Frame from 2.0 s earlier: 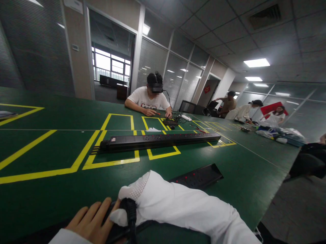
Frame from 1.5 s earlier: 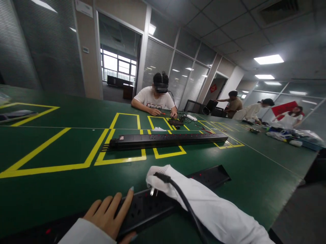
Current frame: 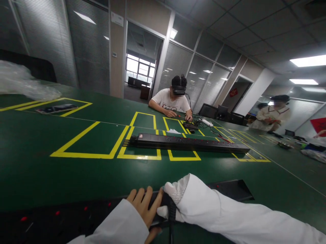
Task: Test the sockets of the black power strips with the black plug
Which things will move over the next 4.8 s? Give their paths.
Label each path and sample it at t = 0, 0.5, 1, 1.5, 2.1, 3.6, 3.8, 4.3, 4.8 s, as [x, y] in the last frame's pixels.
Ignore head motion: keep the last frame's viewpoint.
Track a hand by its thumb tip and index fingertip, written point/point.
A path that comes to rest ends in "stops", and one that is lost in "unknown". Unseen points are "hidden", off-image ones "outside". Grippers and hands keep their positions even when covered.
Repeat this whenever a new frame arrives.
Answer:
black plug with cord: [170, 203] [169, 201] [170, 205] [171, 209] [171, 208] [170, 207] [171, 206] stops
left hand: [157, 227]/[162, 189] [154, 224]/[162, 189] [154, 224]/[162, 189] [160, 228]/[164, 189] [150, 224]/[164, 190] [147, 223]/[163, 191] stops

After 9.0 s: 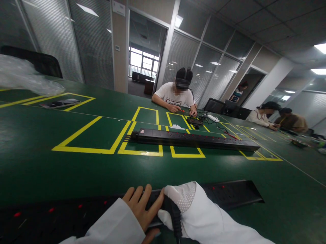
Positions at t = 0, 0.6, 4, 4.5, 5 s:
black plug with cord: [172, 207] [172, 203] [175, 200] [176, 199] [177, 197]
right hand: [161, 202]/[164, 195] [162, 210]/[164, 196] [164, 204]/[165, 194] unknown

